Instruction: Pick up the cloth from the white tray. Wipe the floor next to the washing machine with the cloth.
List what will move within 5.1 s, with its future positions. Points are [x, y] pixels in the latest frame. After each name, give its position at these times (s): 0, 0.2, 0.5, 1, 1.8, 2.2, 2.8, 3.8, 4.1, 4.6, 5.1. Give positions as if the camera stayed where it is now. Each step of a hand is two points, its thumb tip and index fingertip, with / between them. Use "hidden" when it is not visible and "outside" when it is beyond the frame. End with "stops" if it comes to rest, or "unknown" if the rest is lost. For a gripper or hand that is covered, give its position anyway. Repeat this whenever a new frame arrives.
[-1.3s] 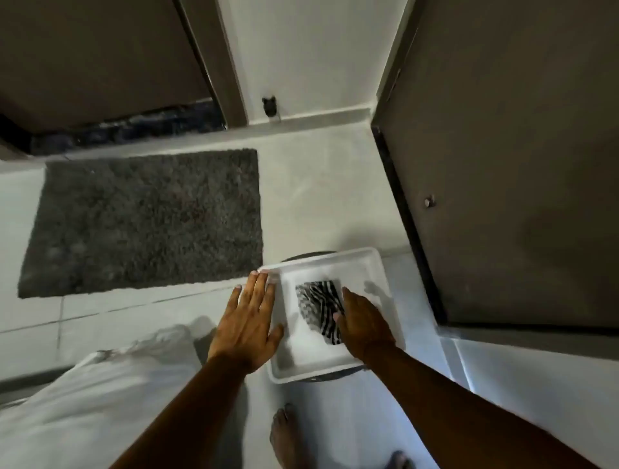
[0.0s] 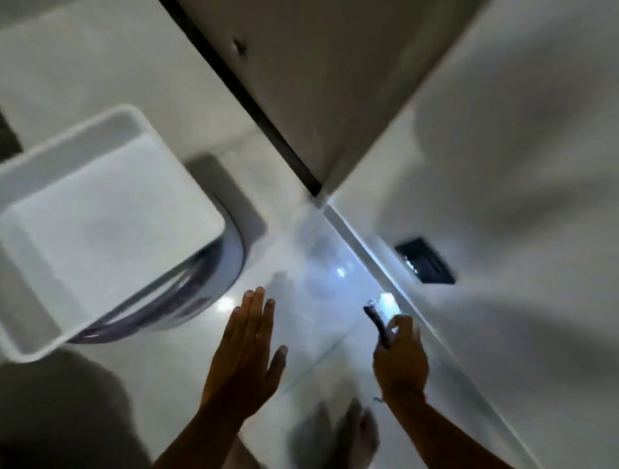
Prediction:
black and white striped cloth: [383, 315] [403, 329] [399, 330] [388, 312] [355, 273] [331, 239] [327, 236] [352, 266] [367, 289] [369, 289] [379, 303]
left hand: [284, 348]/[271, 301] [301, 327]/[291, 295] [298, 305]/[288, 276] [303, 303]/[288, 270] [303, 302]/[286, 266] [305, 297]/[285, 263] [304, 297]/[284, 262] [320, 309]/[299, 272] stops
right hand: [386, 343]/[389, 332] [402, 349]/[405, 337] [378, 349]/[396, 334] [368, 331]/[382, 306] [351, 290]/[355, 267] [336, 261]/[331, 236] [331, 258]/[326, 232] [351, 286]/[351, 261] [365, 304]/[366, 281] [371, 309]/[370, 285] [376, 317]/[377, 294]

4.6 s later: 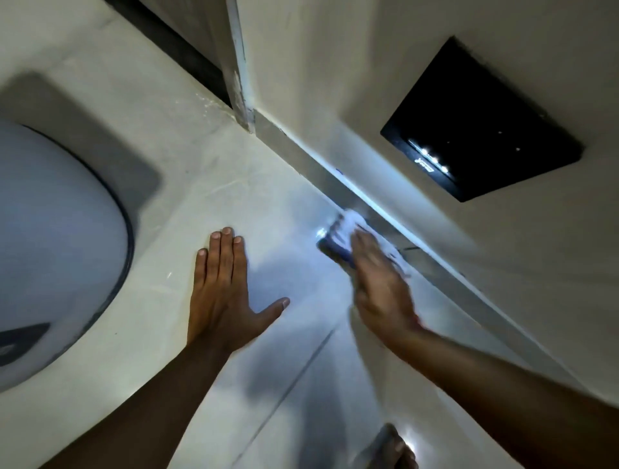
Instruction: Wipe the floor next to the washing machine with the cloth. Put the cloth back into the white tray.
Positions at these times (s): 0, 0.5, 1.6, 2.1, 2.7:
black and white striped cloth: [357, 243] [378, 262] [375, 261] [394, 277] hidden
left hand: [284, 295]/[236, 239] [284, 294]/[235, 240] [289, 307]/[241, 250] [306, 330]/[246, 261] unknown
right hand: [366, 275]/[357, 236] [377, 286]/[372, 247] [399, 280]/[373, 250] [435, 327]/[400, 275] unknown

